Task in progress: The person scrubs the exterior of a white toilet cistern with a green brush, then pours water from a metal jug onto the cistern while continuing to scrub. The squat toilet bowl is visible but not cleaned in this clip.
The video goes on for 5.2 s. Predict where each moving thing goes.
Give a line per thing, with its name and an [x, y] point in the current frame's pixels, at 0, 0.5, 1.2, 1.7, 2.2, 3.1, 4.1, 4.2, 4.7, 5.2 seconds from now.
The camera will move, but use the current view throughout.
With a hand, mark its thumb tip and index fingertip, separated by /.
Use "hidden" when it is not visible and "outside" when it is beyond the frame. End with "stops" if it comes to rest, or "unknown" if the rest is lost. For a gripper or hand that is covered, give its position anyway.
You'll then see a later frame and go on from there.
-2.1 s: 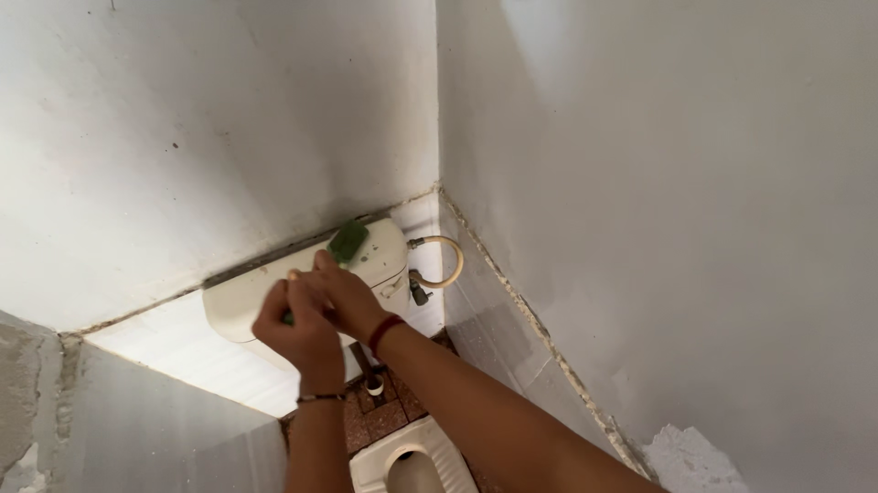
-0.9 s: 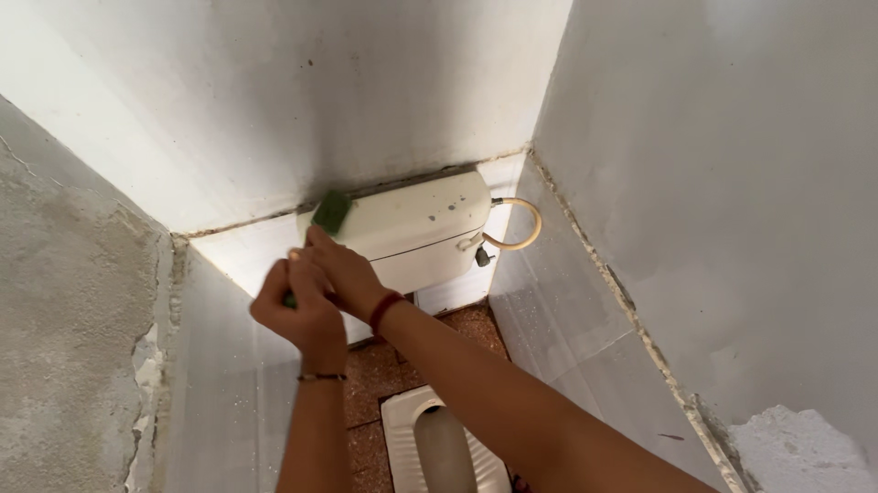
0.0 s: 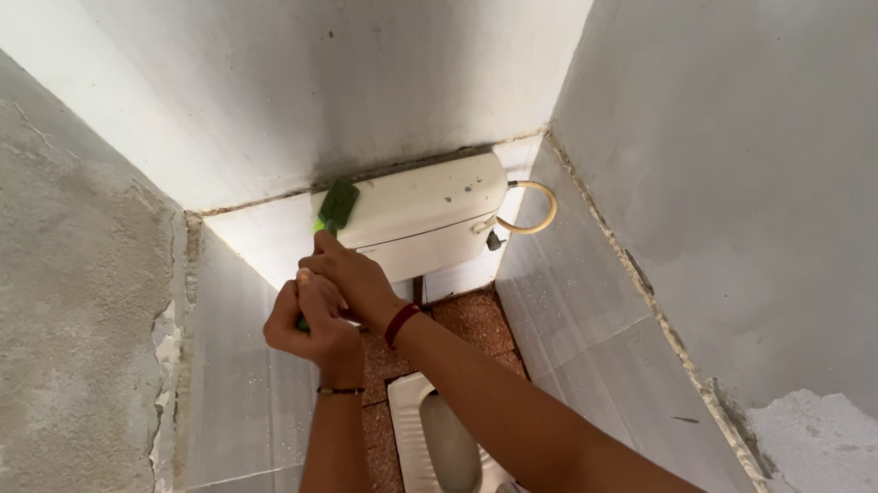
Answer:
green scrub brush: [333, 215] [347, 212] [405, 194] [481, 194] [495, 163] [497, 135] [533, 140] [536, 132] [561, 141] [467, 142]
left hand: [300, 272]/[327, 309] [324, 262]/[357, 296] [354, 217]/[378, 257] [383, 197]/[399, 241] [451, 177]/[463, 216] [463, 115]/[472, 162] [502, 100]/[510, 145] [508, 94]/[513, 142] [543, 91]/[538, 131] [522, 107]/[517, 148]
right hand: [303, 284]/[309, 280] [326, 268]/[329, 267] [363, 222]/[377, 228] [407, 224]/[418, 230] [427, 198]/[437, 207] [429, 167]/[437, 169] [461, 151]/[471, 159] [472, 144]/[477, 149] [486, 141]/[497, 142] [454, 150]/[459, 144]

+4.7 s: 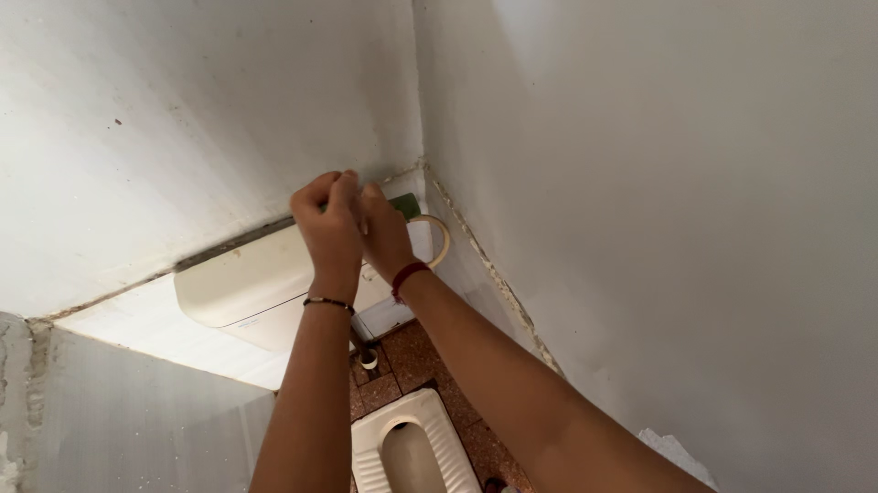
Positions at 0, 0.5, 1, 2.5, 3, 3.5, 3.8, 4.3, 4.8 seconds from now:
green scrub brush: [402, 207] [299, 226] [312, 272] [323, 261] [319, 262] [322, 278] [290, 255] [259, 267] [192, 295]
left hand: [351, 173]/[352, 213] [323, 196]/[327, 236] [240, 288]/[253, 331] [234, 261]/[251, 303] [237, 265]/[256, 309] [212, 263]/[229, 309] [256, 263]/[276, 304] [189, 270]/[213, 317] [154, 320]/[181, 361]
right hand: [341, 211]/[355, 209] [305, 227]/[313, 219] [258, 291]/[269, 291] [260, 284]/[268, 286] [259, 286]/[270, 292] [238, 296]/[245, 293] [265, 272]/[263, 285] [213, 307]/[227, 304] [176, 325]/[193, 339]

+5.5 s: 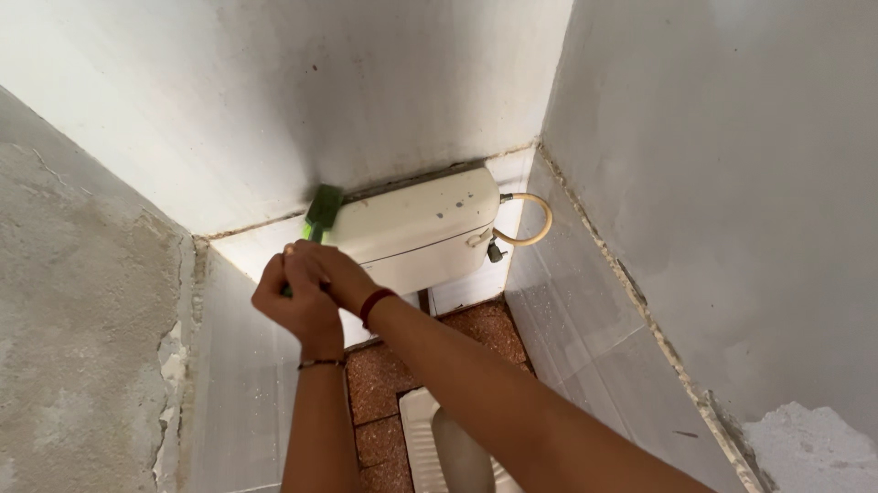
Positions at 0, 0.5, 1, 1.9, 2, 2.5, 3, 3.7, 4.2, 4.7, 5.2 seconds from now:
green scrub brush: [318, 219] [401, 216] [353, 223] [395, 221] [365, 231] [469, 202] [402, 229] [503, 207] [475, 237] [494, 231] [399, 270]
left hand: [289, 249]/[313, 282] [419, 248]/[425, 281] [417, 248]/[421, 274] [446, 243]/[451, 272] [402, 262]/[411, 291] [527, 235]/[526, 263] [415, 262]/[424, 296] [516, 224]/[512, 255] [465, 270]/[477, 307] [511, 257]/[503, 292] [380, 291]/[390, 328]
right hand: [289, 267]/[298, 272] [398, 254]/[404, 265] [403, 251]/[409, 264] [409, 249]/[417, 266] [362, 277]/[374, 291] [474, 241]/[484, 261] [386, 272]/[393, 281] [476, 246]/[485, 254] [436, 277]/[444, 281] [470, 269]/[480, 275] [363, 302]/[373, 303]

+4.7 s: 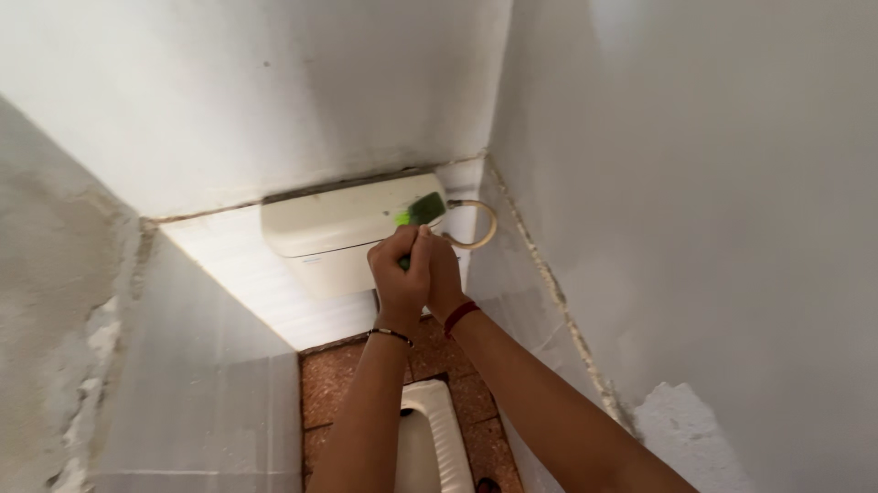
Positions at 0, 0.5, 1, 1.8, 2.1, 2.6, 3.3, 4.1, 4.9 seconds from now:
green scrub brush: [418, 216] [335, 242] [337, 231] [432, 214] [432, 212] [430, 208] [413, 192] [399, 188] [351, 196]
left hand: [423, 231]/[417, 261] [312, 250]/[318, 282] [354, 234]/[341, 264] [415, 217]/[412, 249] [400, 206]/[401, 240] [368, 203]/[371, 241] [397, 202]/[403, 233] [368, 185]/[373, 225] [374, 213]/[371, 245]
right hand: [401, 253]/[410, 260] [305, 274]/[314, 276] [331, 264]/[345, 269] [394, 243]/[406, 247] [385, 232]/[393, 238] [372, 227]/[378, 235] [386, 221]/[395, 226] [362, 221]/[373, 224] [348, 237]/[356, 251]

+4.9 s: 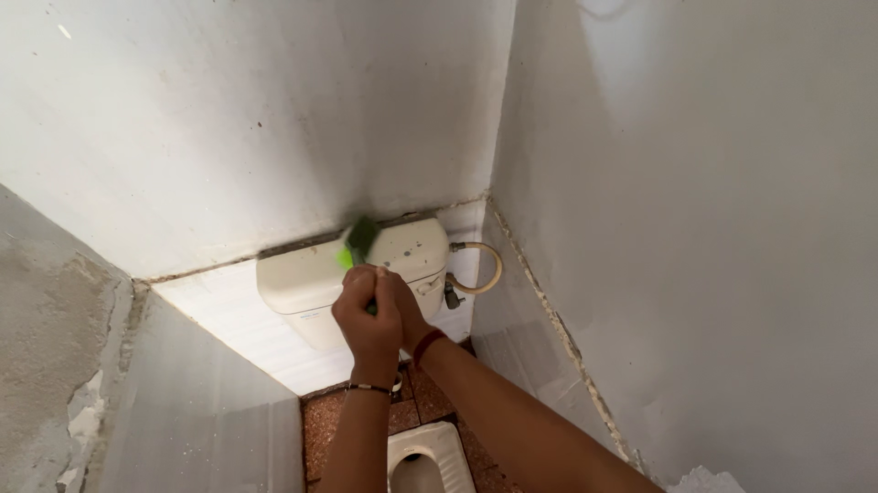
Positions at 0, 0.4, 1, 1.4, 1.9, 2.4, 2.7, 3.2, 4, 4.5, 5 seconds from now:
green scrub brush: [358, 248] [336, 262] [270, 282] [256, 288] [293, 289] [341, 255] [390, 251] [424, 218] [442, 209] [447, 220] [447, 224]
left hand: [383, 270]/[380, 304] [364, 274]/[362, 308] [306, 321]/[305, 357] [286, 320]/[285, 354] [318, 317]/[321, 339] [350, 283]/[357, 306] [388, 269]/[397, 299] [428, 231]/[439, 257] [447, 221]/[454, 243] [434, 239]/[442, 266] [428, 217]/[433, 250]
right hand: [356, 288]/[364, 302] [351, 279]/[348, 301] [282, 335]/[278, 338] [267, 340]/[270, 343] [298, 324]/[296, 327] [342, 300]/[354, 306] [378, 285]/[386, 292] [411, 253]/[422, 263] [426, 242]/[437, 249] [417, 253]/[422, 258] [403, 246]/[413, 251]

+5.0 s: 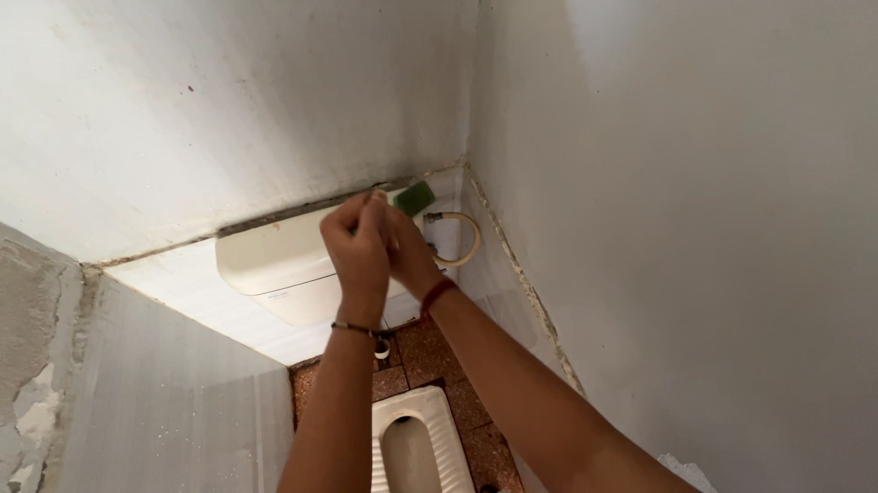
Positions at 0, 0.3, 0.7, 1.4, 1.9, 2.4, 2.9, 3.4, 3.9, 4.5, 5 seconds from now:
green scrub brush: [406, 204] [407, 205] [402, 201] [399, 224] [357, 231] [315, 247] [232, 261] [258, 267] [327, 257] [265, 283] [355, 256]
left hand: [380, 198]/[387, 233] [378, 195]/[381, 239] [380, 203]/[382, 242] [410, 243]/[415, 290] [385, 245]/[391, 296] [275, 238]/[298, 295] [278, 238]/[294, 292] [227, 270]/[251, 325] [356, 263]/[374, 303] [262, 310]/[274, 366] [378, 285]/[389, 322]
right hand: [363, 228]/[374, 233] [359, 233]/[369, 230] [362, 230]/[373, 228] [382, 264]/[395, 276] [370, 262]/[367, 273] [284, 281]/[301, 289] [278, 282]/[276, 288] [253, 300]/[263, 309] [349, 277]/[355, 279] [272, 325]/[285, 329] [373, 295]/[380, 299]

